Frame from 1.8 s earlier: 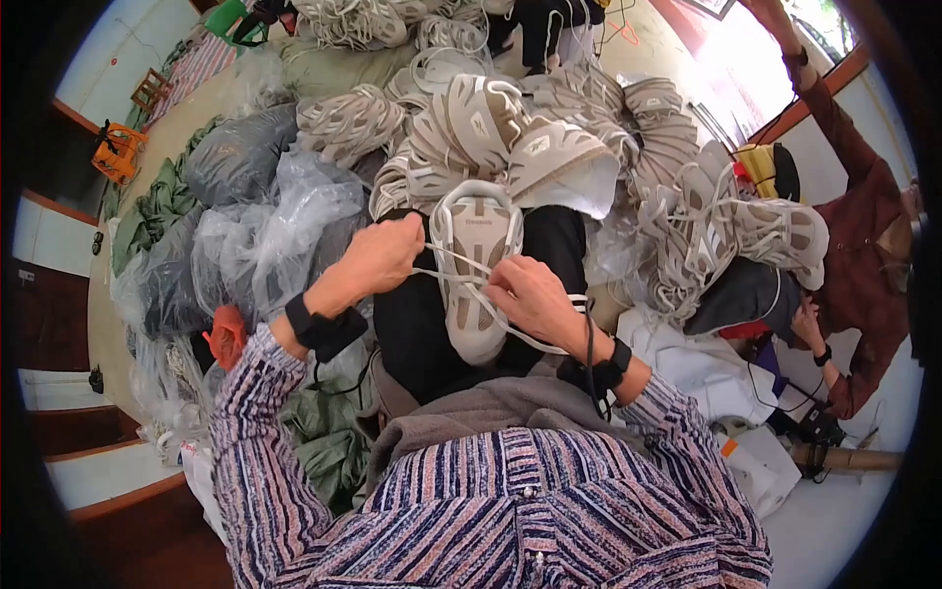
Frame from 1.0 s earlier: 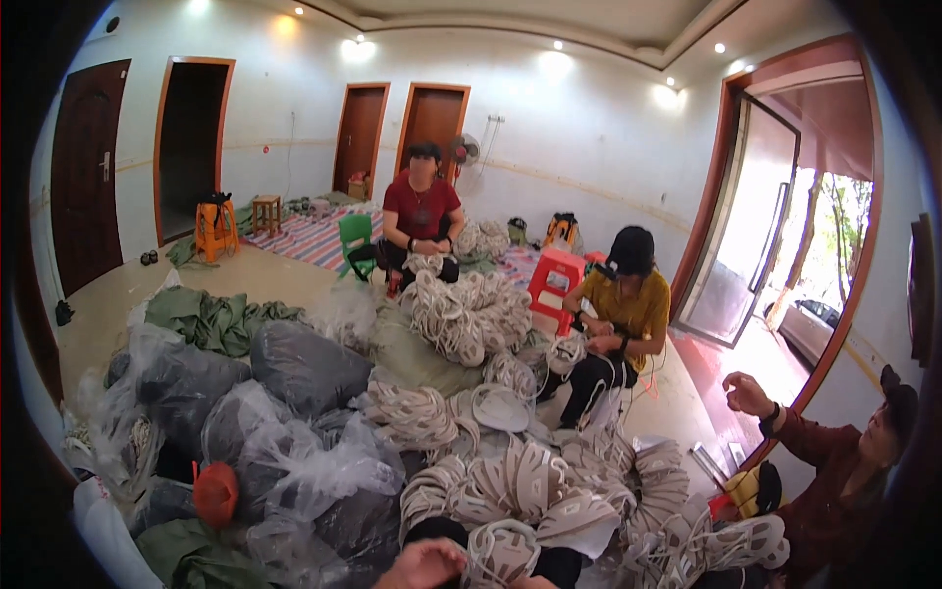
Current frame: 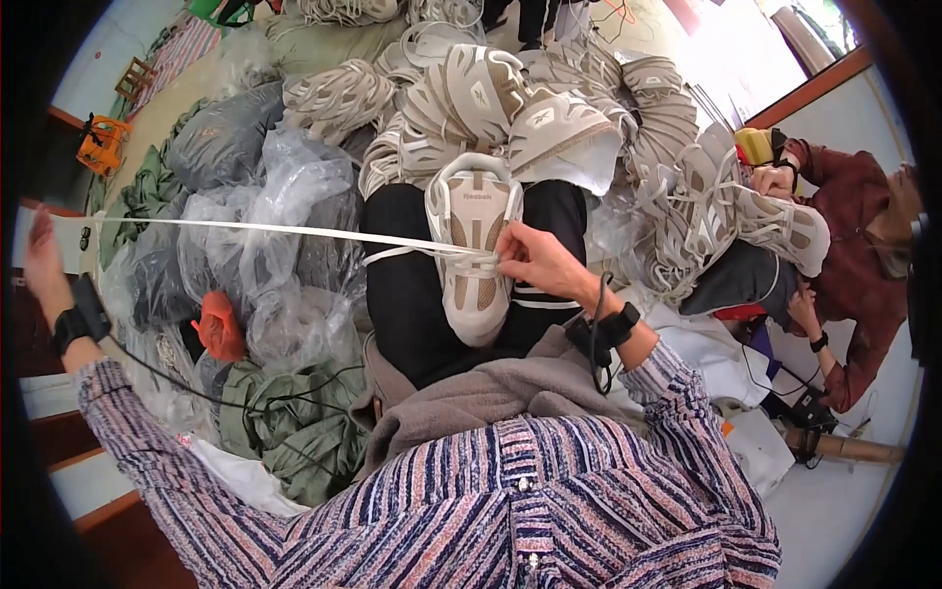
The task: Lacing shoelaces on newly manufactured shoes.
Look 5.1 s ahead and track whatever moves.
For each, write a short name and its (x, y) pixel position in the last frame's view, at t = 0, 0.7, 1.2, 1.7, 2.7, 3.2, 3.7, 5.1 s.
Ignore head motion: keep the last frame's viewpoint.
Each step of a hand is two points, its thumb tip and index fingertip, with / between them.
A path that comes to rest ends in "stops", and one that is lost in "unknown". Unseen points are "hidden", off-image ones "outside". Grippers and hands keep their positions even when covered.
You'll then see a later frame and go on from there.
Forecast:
beige and white sneaker upper: (474, 247) (486, 236) (479, 227) (482, 239) stops
white shoelace: (324, 233) (479, 257) (464, 256) (463, 262) (471, 273) (474, 273) (479, 273) (58, 206)
right hand: (501, 266)/(504, 254) (496, 264)/(505, 254) (493, 260)/(501, 252) (494, 200)/(482, 176) outside unknown

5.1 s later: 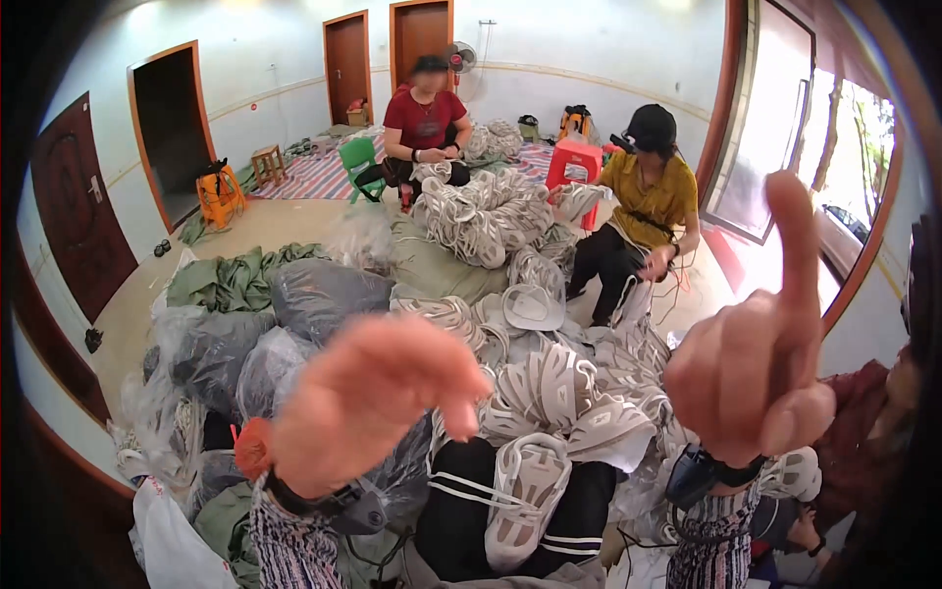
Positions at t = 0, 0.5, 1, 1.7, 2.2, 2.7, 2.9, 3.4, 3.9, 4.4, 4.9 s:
white shoelace: (489, 496) (491, 512) (501, 509) (501, 514) (505, 503) (502, 508) (500, 510) (503, 515) (456, 512) (387, 501) (371, 527)
left hand: (295, 395)/(452, 327) (466, 494)/(466, 490) (481, 500)/(477, 497) (482, 505)/(479, 502) (484, 494)/(476, 490) (477, 503)/(466, 501) (480, 501)/(467, 496) (484, 507)/(466, 503) (423, 505)/(419, 506) (264, 473)/(260, 475) (198, 460)/(194, 459)
right hand: (798, 416)/(770, 143) (649, 430)/(634, 381) unknown

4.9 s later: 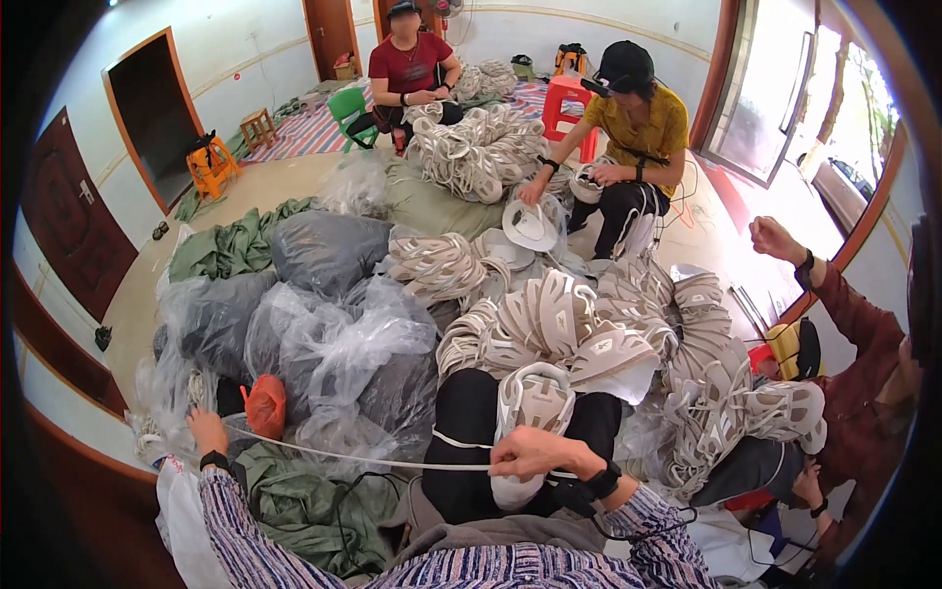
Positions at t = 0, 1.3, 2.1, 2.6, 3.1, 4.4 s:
white shoelace: (383, 462) (417, 457) (398, 440) (482, 462) (488, 467) (492, 425)
left hand: (215, 418)/(211, 418) (279, 433)/(283, 440) (214, 360)/(221, 358) (483, 437)/(484, 432) (502, 430)/(496, 427) (388, 406)/(389, 398)
right hand: (495, 473)/(498, 470) (749, 432)/(759, 399) (520, 434)/(514, 416) (505, 457)/(504, 454) (520, 439)/(512, 426) (664, 407)/(660, 408)

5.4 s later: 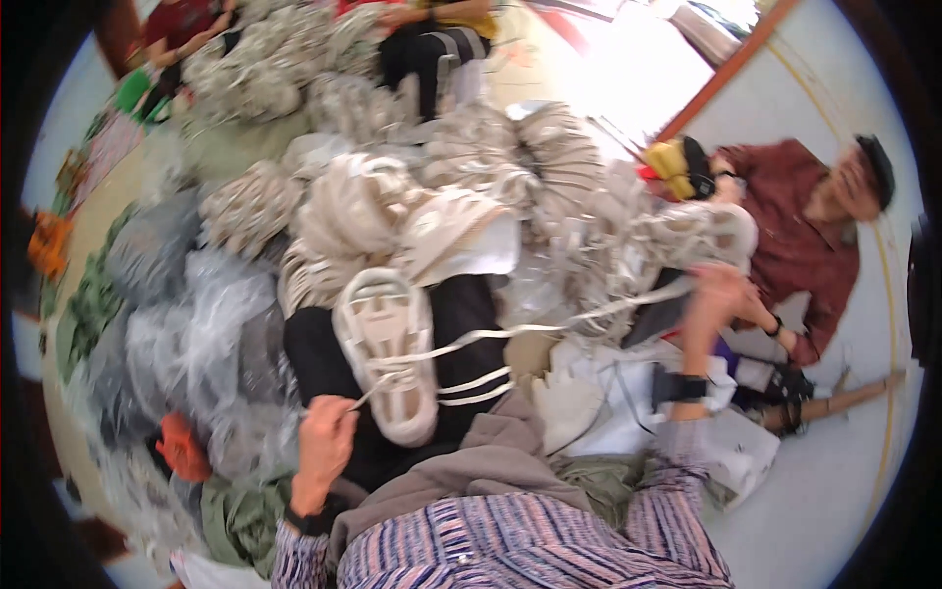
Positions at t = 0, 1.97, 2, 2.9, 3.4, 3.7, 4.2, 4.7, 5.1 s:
beige and white sneaker upper: (389, 355) (393, 321) (393, 324) (394, 364) (396, 358) (389, 365) (389, 365) (393, 361) (396, 359)
white shoelace: (471, 339) (419, 338) (419, 341) (379, 358) (388, 350) (380, 363) (291, 349) (390, 359) (386, 350)
left hand: (352, 413)/(352, 406) (416, 345)/(417, 337) (416, 347)/(416, 338) (342, 366)/(344, 375) (335, 344)/(346, 350) (285, 353)/(294, 352) (96, 394)/(92, 387) (354, 356)/(342, 344) (348, 341)/(352, 357)
right hand: (713, 274)/(708, 267) (428, 341)/(428, 338) (428, 344)/(429, 339) (419, 366)/(414, 356) (433, 383)/(443, 371) (459, 435)/(473, 423) (444, 354)/(435, 339) (437, 345)/(435, 341) (444, 343)/(440, 340)

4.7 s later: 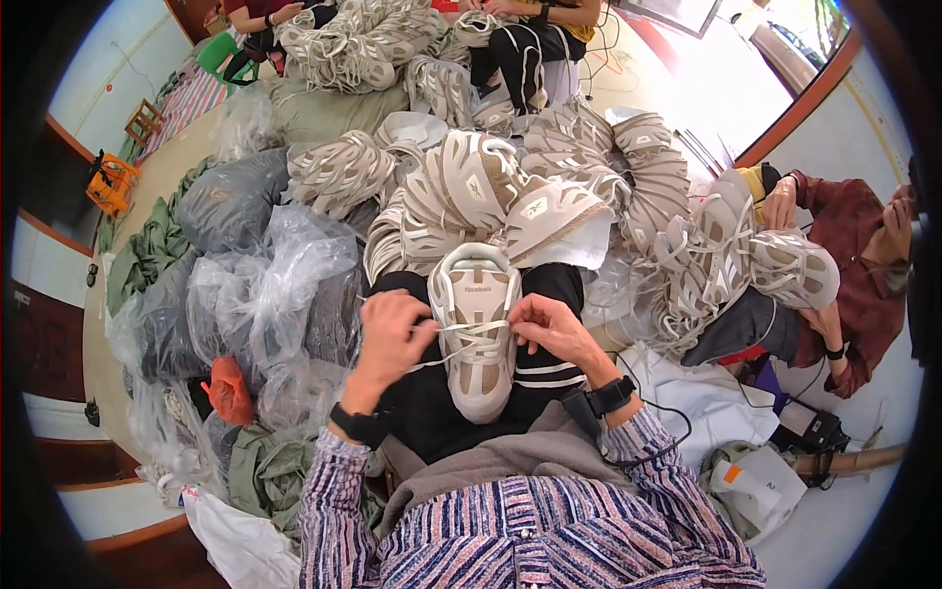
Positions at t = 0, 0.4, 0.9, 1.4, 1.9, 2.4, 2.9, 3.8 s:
beige and white sneaker upper: (475, 331) (479, 329) (478, 332) (478, 325) (456, 353) (456, 353) (480, 331) (478, 342)
white shoelace: (468, 331) (468, 322) (458, 328) (440, 333) (343, 427) (208, 571) (687, 350) hidden
left hand: (433, 323)/(423, 311) (435, 306)/(434, 322) (423, 322)/(422, 340) (372, 348)/(375, 368) (225, 466)/(262, 467) (180, 579)/(216, 579) (476, 271)/(477, 254) (493, 295)/(510, 281)
right hand: (515, 325)/(513, 321) (522, 324)/(518, 321) (506, 327)/(519, 326) (505, 316)/(516, 314) (461, 341)/(437, 322) outside unknown

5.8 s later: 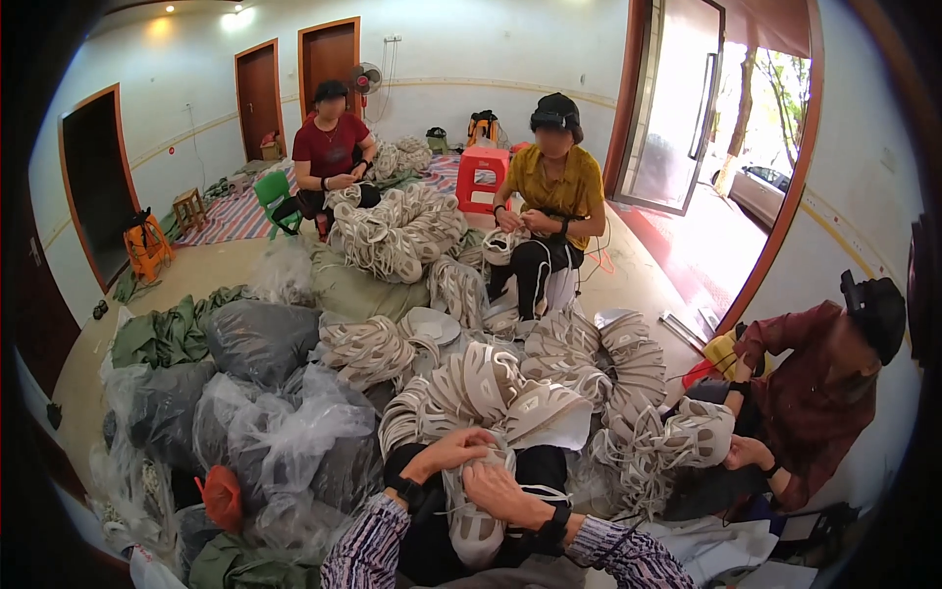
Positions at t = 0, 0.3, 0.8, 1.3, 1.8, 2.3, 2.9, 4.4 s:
white shoelace: (483, 468) (480, 489) (509, 491) (506, 494) (506, 490) (504, 492) (397, 475) (447, 485)
left hand: (484, 450)/(493, 445) (471, 462)/(455, 456) (480, 488)/(482, 485) (477, 484)/(480, 485) (475, 482)/(480, 482) (472, 484)/(479, 484) (275, 427)/(276, 421) (403, 482)/(404, 489)
right hand: (473, 486)/(476, 482) (404, 568)/(405, 565) (723, 549)/(691, 537) (734, 584)/(710, 578) (752, 569)/(719, 572) (748, 582)/(720, 583) (566, 446)/(572, 440) (488, 487)/(496, 479)

